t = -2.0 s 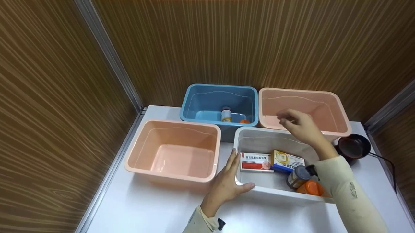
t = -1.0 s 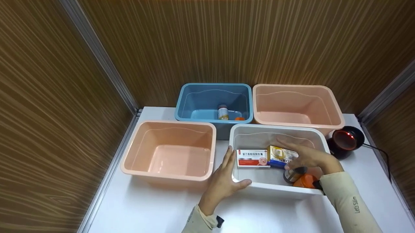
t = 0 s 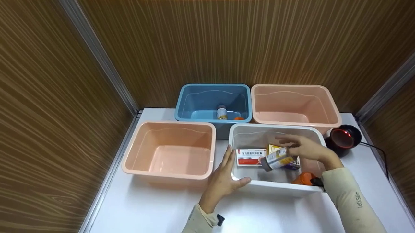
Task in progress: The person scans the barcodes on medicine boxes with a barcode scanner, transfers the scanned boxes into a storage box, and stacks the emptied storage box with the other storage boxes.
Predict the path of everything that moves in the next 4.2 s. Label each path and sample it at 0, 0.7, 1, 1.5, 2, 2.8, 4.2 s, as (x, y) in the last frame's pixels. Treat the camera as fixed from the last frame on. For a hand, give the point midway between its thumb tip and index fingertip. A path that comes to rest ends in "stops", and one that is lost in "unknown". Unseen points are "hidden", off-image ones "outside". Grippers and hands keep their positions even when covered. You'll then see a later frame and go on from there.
gray-capped medicine bottle: (277, 159) (301, 124) (315, 123) (332, 125) (344, 126) (343, 130) (343, 144)
right hand: (285, 144) (318, 121) (327, 116) (341, 111) (356, 116) (348, 122) (345, 133)

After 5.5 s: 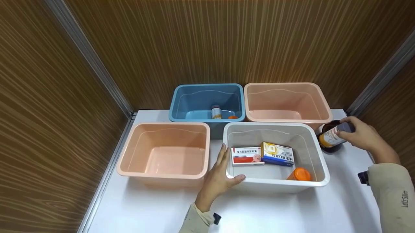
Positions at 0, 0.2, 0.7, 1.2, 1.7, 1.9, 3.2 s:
gray-capped medicine bottle: (335, 135) (334, 134) (333, 137) (333, 136) (335, 134) (334, 130) (263, 90)
right hand: (340, 125) (339, 125) (335, 127) (336, 125) (338, 121) (339, 118) (269, 84)

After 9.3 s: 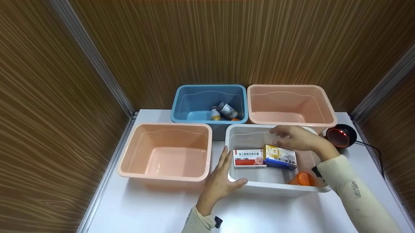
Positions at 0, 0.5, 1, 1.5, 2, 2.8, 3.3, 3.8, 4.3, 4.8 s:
orange vitamin bottle: (302, 181) (302, 181) (304, 180) (282, 176) (276, 162) (285, 130) (288, 134) (320, 109) (332, 120) (337, 125)
right hand: (275, 138) (274, 160) (290, 176) (277, 167) (274, 147) (298, 119) (306, 117) (334, 106) (339, 105) (346, 113)

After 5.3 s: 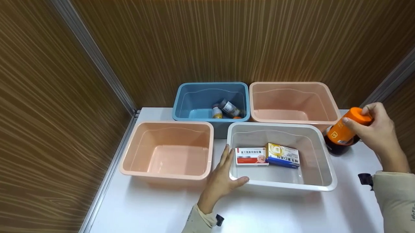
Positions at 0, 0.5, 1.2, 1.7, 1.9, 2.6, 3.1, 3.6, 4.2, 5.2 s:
orange vitamin bottle: (347, 127) (344, 135) (345, 139) (341, 141) (340, 138) (340, 137) (342, 140) (345, 137) (345, 137) (343, 143)
right hand: (355, 116) (350, 119) (359, 124) (353, 124) (346, 124) (345, 126) (342, 126) (345, 122) (348, 123) unknown

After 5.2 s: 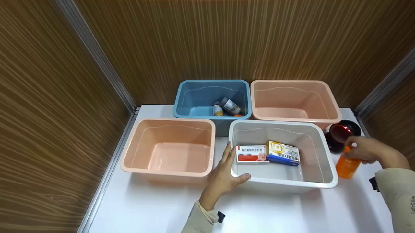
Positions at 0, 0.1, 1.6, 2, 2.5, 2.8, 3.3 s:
orange vitamin bottle: (343, 141) (343, 141) (346, 136) (346, 127) (323, 111) (299, 104) hidden

